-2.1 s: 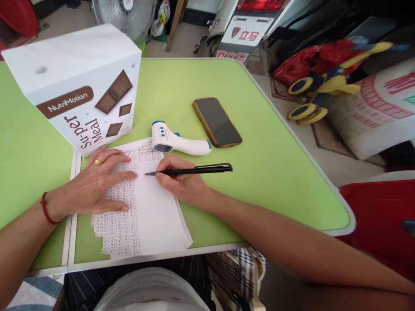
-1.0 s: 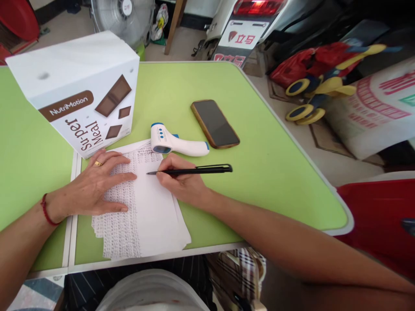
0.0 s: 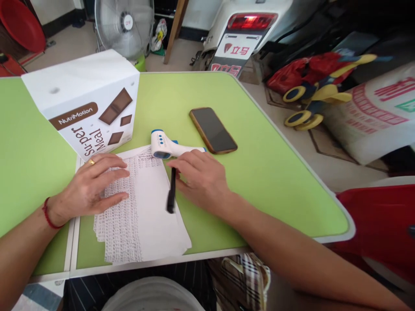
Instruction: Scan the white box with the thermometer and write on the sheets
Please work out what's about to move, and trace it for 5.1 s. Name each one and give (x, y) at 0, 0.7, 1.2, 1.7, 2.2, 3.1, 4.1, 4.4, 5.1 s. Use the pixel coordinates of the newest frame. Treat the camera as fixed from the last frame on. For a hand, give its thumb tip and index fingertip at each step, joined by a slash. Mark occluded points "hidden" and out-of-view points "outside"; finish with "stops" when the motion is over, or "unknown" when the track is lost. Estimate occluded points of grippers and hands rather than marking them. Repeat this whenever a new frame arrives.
white NutriMotion box: (89, 108) (89, 107) (90, 104) (118, 130) (120, 131) (121, 132) (85, 108) (83, 102) (83, 102)
white and blue infrared thermometer: (172, 148) (175, 142) (198, 151) (159, 186) (164, 187) (165, 186) (171, 152) (173, 141) (173, 141)
black pen: (172, 188) (149, 203) (149, 203) (149, 203) (149, 203) (149, 203) (149, 203) (167, 168) (207, 165)
left hand: (127, 194)/(134, 179) (102, 150)/(74, 121) (99, 153)/(77, 128) (112, 160)/(103, 146) (114, 161)/(102, 147) (114, 162)/(100, 145) (89, 141)/(68, 118) (79, 141)/(50, 122) (124, 194)/(126, 174)
right hand: (176, 168)/(167, 171) (177, 156)/(174, 138) (176, 178)/(174, 161) (159, 203)/(160, 202) (164, 200)/(169, 205) (167, 201)/(160, 205) (171, 159)/(172, 147) (178, 159)/(169, 164) (201, 160)/(196, 158)

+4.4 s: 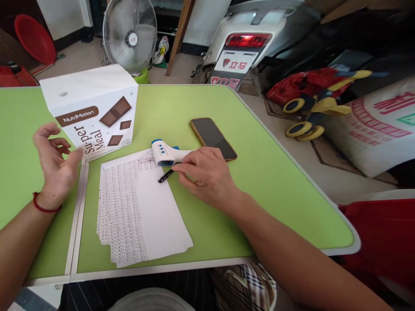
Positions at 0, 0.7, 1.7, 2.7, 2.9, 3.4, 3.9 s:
black pen: (169, 174) (205, 170) (199, 168) (202, 169) (203, 169) (204, 168) (202, 172)
left hand: (86, 146)/(61, 127) (126, 198)/(129, 179) (125, 202)/(130, 179) stops
right hand: (179, 165)/(171, 170) (201, 167)/(197, 165) (168, 172)/(169, 175) (170, 174)/(171, 177) stops

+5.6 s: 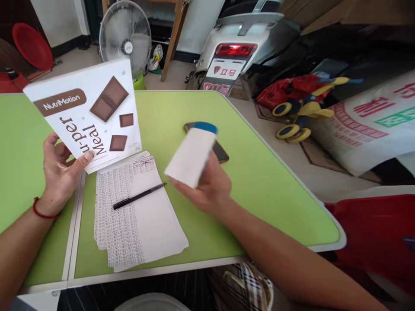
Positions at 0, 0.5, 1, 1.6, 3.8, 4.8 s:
white NutriMotion box: (91, 117) (128, 143) (128, 142) (128, 143) (113, 121) (113, 121)
white and blue infrared thermometer: (193, 157) (158, 198) (156, 198) (154, 199) (162, 161) (162, 161)
black pen: (139, 196) (139, 196) (139, 196) (139, 196) (240, 153) (183, 191)
left hand: (95, 156)/(67, 133) (112, 172)/(97, 149) (113, 173)/(102, 150) (116, 178)/(112, 161) unknown
right hand: (169, 180)/(174, 152) (149, 218)/(151, 215) (145, 216)/(149, 212) (144, 219)/(146, 211) (173, 171)/(177, 173) (145, 194)/(143, 198)

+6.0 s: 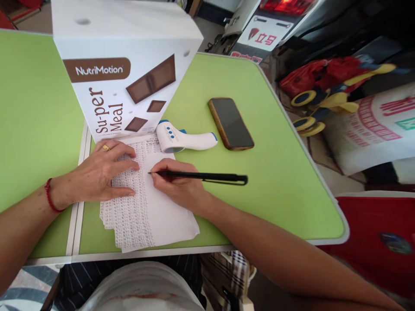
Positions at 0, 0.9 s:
black pen: (198, 176) (147, 161)
left hand: (136, 191)/(137, 171) (130, 173)/(131, 162)
right hand: (155, 175)/(152, 178) (157, 174)/(167, 180)

